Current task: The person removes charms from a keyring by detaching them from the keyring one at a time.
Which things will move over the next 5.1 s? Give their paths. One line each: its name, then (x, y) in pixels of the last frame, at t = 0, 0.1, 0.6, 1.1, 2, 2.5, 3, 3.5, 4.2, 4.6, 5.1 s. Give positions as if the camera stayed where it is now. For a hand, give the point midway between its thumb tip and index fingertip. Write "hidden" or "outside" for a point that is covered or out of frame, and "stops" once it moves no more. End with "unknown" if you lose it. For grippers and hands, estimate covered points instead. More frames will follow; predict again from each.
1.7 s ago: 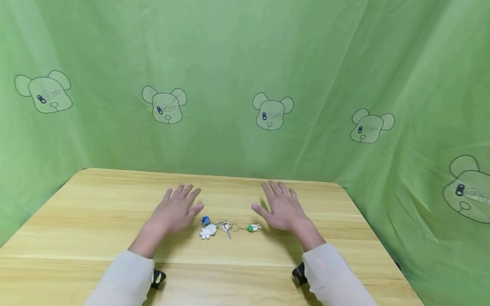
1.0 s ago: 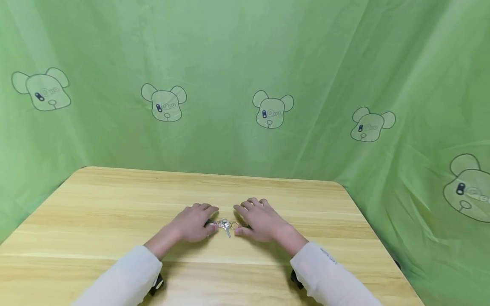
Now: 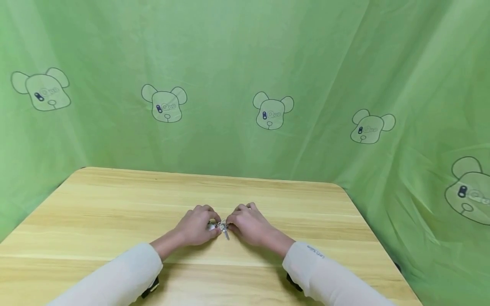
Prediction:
keyring with key and white and blue charms: (218, 227) (218, 227) (220, 227) (217, 226) (230, 217) (226, 205) (228, 206) (226, 205) (230, 207) (227, 205) (227, 203)
green and white charm: hidden hidden hidden (234, 226) (231, 213) (230, 203) (232, 202) (229, 202) (227, 206) (231, 202) (231, 201)
left hand: (233, 226) (233, 226) (233, 223) (233, 217) (241, 200) (237, 188) (237, 193) (237, 187) (240, 190) (239, 186) (238, 186)
right hand: (240, 225) (240, 224) (239, 221) (239, 214) (244, 195) (244, 191) stops

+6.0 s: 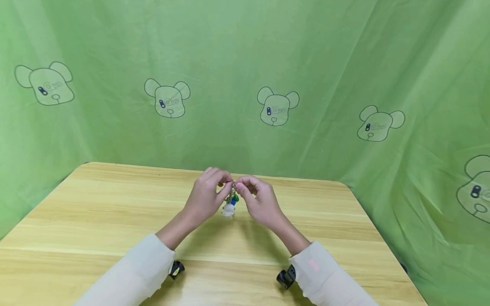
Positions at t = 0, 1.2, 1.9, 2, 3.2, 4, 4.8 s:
keyring with key and white and blue charms: (230, 201) (226, 197) (226, 197) (226, 196) (230, 201) (226, 202) (222, 207)

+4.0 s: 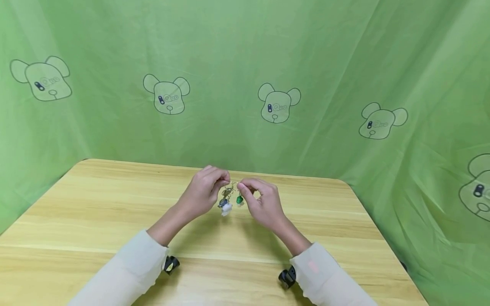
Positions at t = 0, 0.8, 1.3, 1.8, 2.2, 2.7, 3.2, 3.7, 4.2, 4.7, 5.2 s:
green and white charm: (240, 201) (232, 206) (232, 208) (232, 205) (231, 202) (233, 200) (232, 201) stops

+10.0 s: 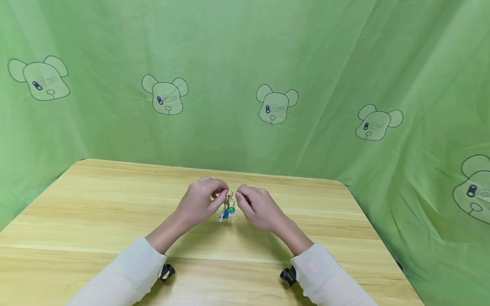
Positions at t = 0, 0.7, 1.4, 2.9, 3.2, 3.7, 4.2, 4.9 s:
green and white charm: (232, 211) (230, 212) (233, 215) (254, 215) (255, 214) (255, 214) (255, 214) hidden
right hand: (250, 198) (249, 200) (250, 202) (277, 205) (279, 204) (276, 201) (263, 198) (243, 203)

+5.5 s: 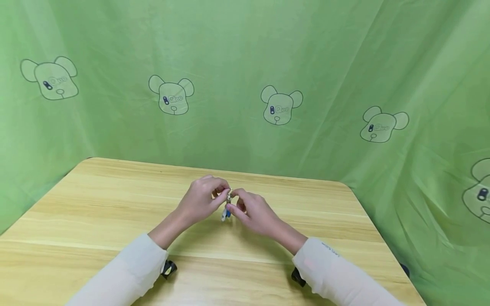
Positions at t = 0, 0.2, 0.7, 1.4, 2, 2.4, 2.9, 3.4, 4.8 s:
right hand: (240, 201) (240, 201) (243, 198) (249, 199) (253, 198) (255, 199) (255, 199) (253, 199) (251, 196)

